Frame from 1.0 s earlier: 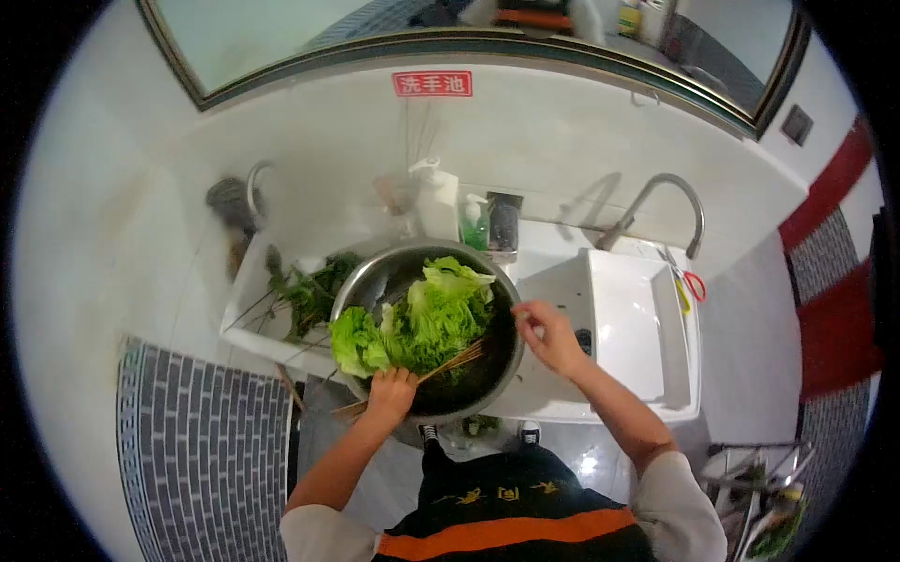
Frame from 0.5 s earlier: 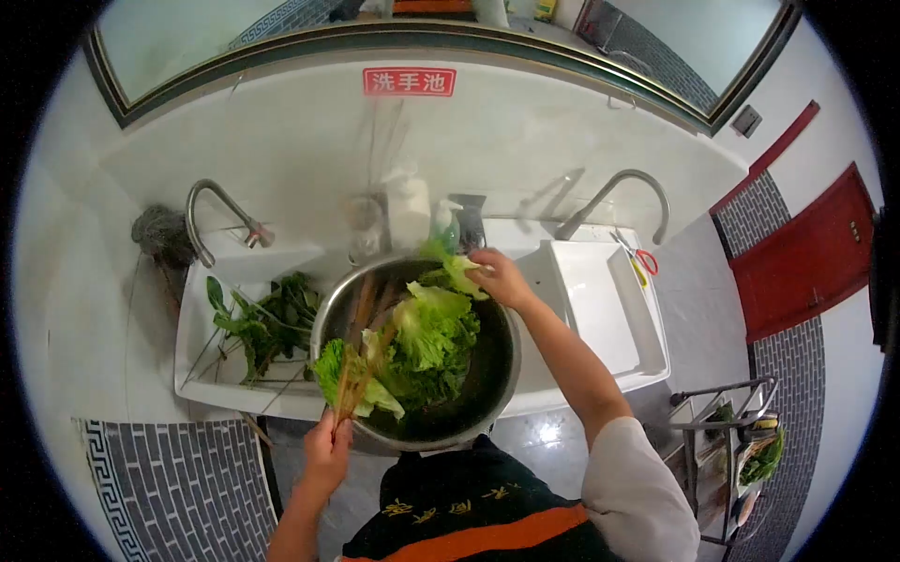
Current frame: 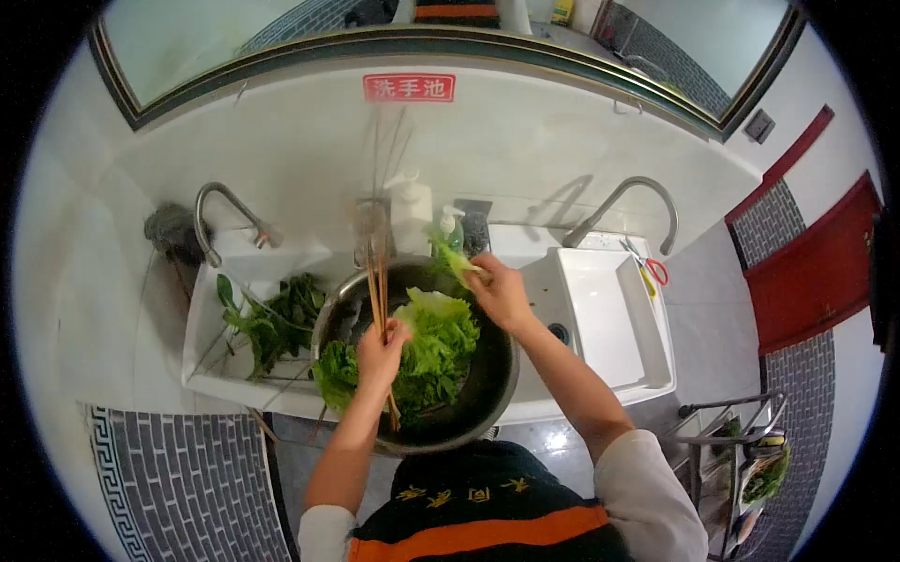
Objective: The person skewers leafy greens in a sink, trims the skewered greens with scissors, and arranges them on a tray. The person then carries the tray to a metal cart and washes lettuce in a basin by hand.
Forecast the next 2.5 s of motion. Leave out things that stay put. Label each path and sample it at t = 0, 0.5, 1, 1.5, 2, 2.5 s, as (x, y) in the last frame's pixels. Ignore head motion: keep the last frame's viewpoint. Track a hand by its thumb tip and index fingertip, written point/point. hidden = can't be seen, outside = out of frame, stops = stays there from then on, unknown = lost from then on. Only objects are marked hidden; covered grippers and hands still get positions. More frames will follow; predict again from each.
bunch of bamboo skewers: (381, 316) (386, 302) (368, 317) (363, 324) (345, 317) (379, 402)
green lettuce leaf: (453, 260) (467, 262) (401, 342) (394, 344) (422, 332) (509, 305)
left hand: (404, 325)/(395, 321) (402, 331)/(402, 318) (382, 345)/(376, 331) (380, 347)/(381, 334) (348, 340)/(358, 334) (388, 440)/(386, 435)
right hand: (468, 274)/(474, 263) (489, 274)/(492, 265) (443, 370)/(424, 356) (426, 372)/(407, 351) (456, 356)/(450, 333) (509, 320)/(506, 307)

